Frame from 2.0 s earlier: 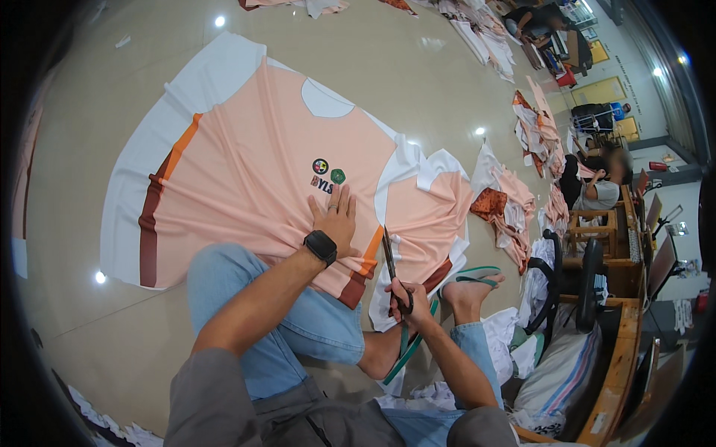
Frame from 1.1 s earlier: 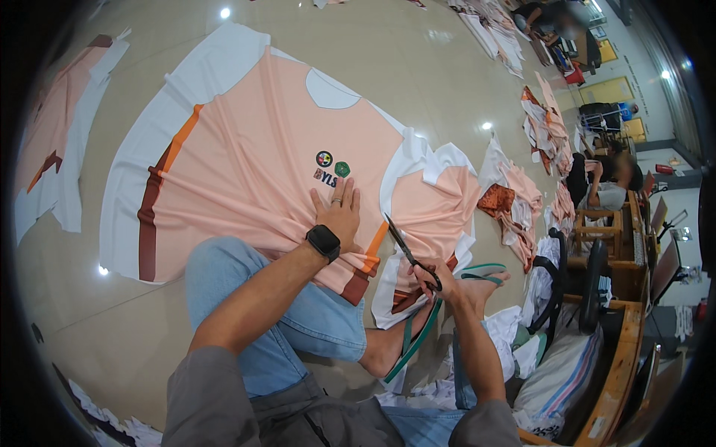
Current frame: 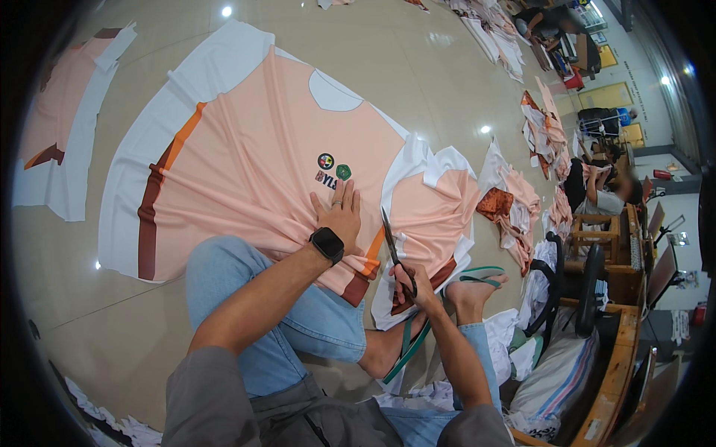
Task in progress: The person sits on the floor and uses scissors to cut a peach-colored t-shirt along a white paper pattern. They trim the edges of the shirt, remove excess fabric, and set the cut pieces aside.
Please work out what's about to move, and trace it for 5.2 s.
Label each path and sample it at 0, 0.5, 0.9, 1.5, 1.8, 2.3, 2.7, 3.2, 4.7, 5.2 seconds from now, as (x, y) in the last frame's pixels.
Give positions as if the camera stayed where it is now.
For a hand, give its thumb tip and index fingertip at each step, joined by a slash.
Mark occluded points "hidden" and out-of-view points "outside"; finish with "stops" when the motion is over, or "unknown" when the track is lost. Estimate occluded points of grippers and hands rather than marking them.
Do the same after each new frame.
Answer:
black scissors: (394, 253) (382, 244) (378, 239) (377, 222) (375, 216) (375, 208) (377, 194) (380, 186) (402, 158) (445, 229)
peach shirt panel with logos: (268, 171) (266, 172) (266, 170) (267, 169) (263, 168) (263, 168) (262, 168) (262, 168) (260, 164) (246, 160)
small peach and white sleeve piece: (431, 220) (431, 220) (431, 220) (431, 220) (431, 220) (431, 220) (431, 220) (431, 220) (431, 220) (450, 219)
left hand: (359, 255)/(353, 192) (360, 256)/(353, 193) (359, 252)/(352, 194) (352, 233)/(344, 175) (349, 237)/(337, 174) (346, 234)/(335, 174) (341, 221)/(332, 174) (347, 231)/(332, 173) (348, 238)/(332, 175) (300, 232)/(307, 206)
right hand: (394, 266)/(392, 277) (380, 253)/(378, 270) (374, 244)/(369, 264) (378, 225)/(365, 247) (374, 217)/(363, 238) (374, 203)/(363, 225) (377, 191)/(365, 215) (385, 179)/(367, 203) (394, 150)/(392, 167) (437, 228)/(436, 239)

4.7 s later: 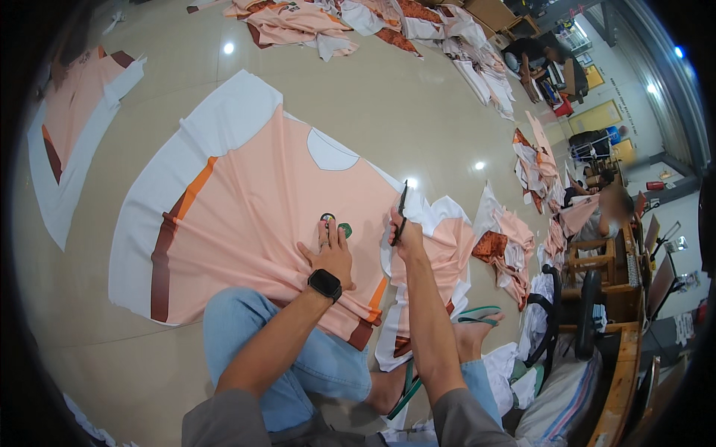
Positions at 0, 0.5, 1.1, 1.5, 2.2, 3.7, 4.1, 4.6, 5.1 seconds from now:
black scissors: (401, 212) (442, 275) (382, 332) (380, 316) (379, 312) (375, 292) (372, 283) stops
peach shirt panel with logos: (268, 218) (255, 214) (249, 221) (247, 220) hidden (246, 220) stops
small peach and white sleeve piece: (440, 257) (448, 267) (444, 272) stops
left hand: (352, 288)/(336, 230) (307, 283)/(313, 258) (343, 285)/(337, 245) (346, 289)/(338, 244) unknown
right hand: (394, 206)/(392, 221) (435, 275)/(434, 284) (386, 342)/(382, 354) (378, 326)/(377, 339) (376, 319)/(377, 333) (368, 299)/(371, 311) (366, 290)/(369, 304) (376, 281)/(371, 297) (374, 290)/(375, 302)

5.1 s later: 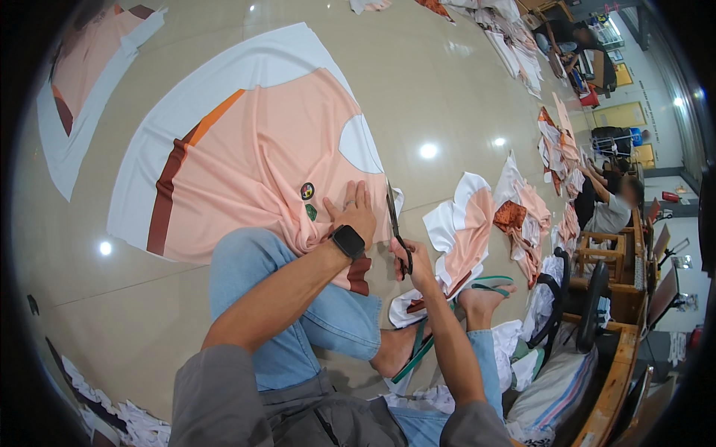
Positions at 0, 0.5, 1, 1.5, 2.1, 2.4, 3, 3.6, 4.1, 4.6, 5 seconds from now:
black scissors: (396, 229) (393, 223) (394, 218) (403, 245) (430, 271) (413, 266) (413, 265) (397, 291) (392, 280) (392, 280) (397, 276)
peach shirt panel with logos: (264, 160) (261, 161) (263, 160) (263, 161) (296, 198) (312, 179) (307, 155) (305, 162) stops
left hand: (367, 237)/(363, 192) (365, 225)/(364, 193) (367, 238)/(363, 193) (369, 245)/(369, 200) (353, 202)/(351, 172) (374, 143)/(392, 113) (290, 177)/(309, 128) (345, 247)/(345, 188) (339, 292)/(331, 276) stops
right hand: (393, 240)/(392, 254) (391, 234)/(391, 249) (390, 227)/(390, 242) (399, 254)/(399, 266) (418, 276)/(415, 284) (409, 277)/(406, 284) (407, 278)/(405, 283) (400, 306)/(400, 305) (397, 295)/(395, 295) (395, 297)/(396, 295) (402, 294)/(405, 294)

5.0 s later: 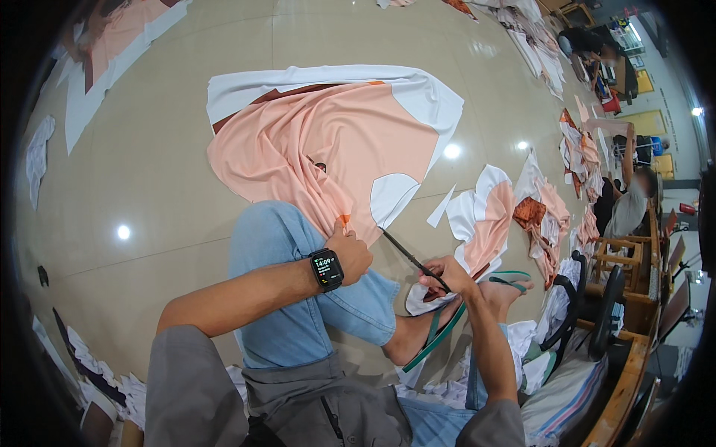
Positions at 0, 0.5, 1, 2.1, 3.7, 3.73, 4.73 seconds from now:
black scissors: (416, 261) (415, 260) (404, 261) (385, 256) (404, 268) (405, 267) (399, 248)
left hand: (360, 275)/(352, 262) (360, 275)/(352, 261) (360, 269)/(356, 263) (368, 270)/(365, 257) (379, 291)/(383, 269) (379, 291)/(383, 270) (375, 279)/(380, 268)
right hand: (420, 279)/(423, 280) (418, 275)/(424, 279) (407, 277)/(409, 281) (380, 269)/(380, 276) (402, 279)/(400, 290) (402, 278)/(400, 288) (393, 255)/(390, 269)

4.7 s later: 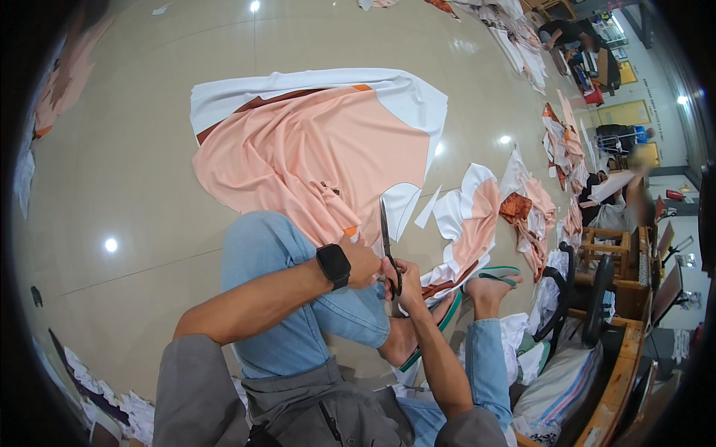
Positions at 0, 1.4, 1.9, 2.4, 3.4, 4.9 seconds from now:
black scissors: (388, 250) (402, 271) (414, 292) (414, 272) (418, 273) (407, 275)
peach shirt panel with logos: (319, 155) (312, 158) (318, 172) (309, 175) stops
left hand: (366, 283)/(371, 271) (384, 178)/(373, 162) (395, 229)/(386, 211) (396, 237)/(394, 230) (384, 246)/(387, 243) (385, 232)/(388, 221)
right hand: (384, 258)/(381, 272) (397, 279)/(393, 289) (413, 301)/(408, 314) (412, 281)/(408, 291) (412, 279)/(413, 295) (403, 287)/(398, 293)

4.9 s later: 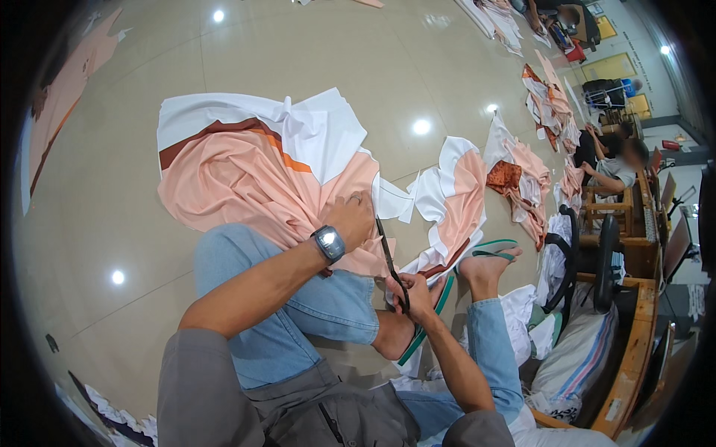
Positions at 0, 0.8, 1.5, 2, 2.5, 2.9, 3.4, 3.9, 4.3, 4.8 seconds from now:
black scissors: (390, 265) (383, 264) (381, 261) (382, 260) (383, 252) (381, 250) (375, 244) (370, 235) stops
left hand: (360, 224)/(362, 212) (358, 227)/(355, 224) (360, 218)/(366, 189) (357, 233)/(354, 187) (356, 234)/(354, 187) unknown
right hand: (387, 278)/(386, 284) (376, 278)/(376, 283) (370, 271)/(370, 277) (379, 276)/(379, 284) (378, 267)/(381, 275) (376, 263)/(379, 272) (369, 255)/(372, 266) (365, 248)/(366, 261) (357, 241)/(357, 255) (365, 241)/(360, 255)

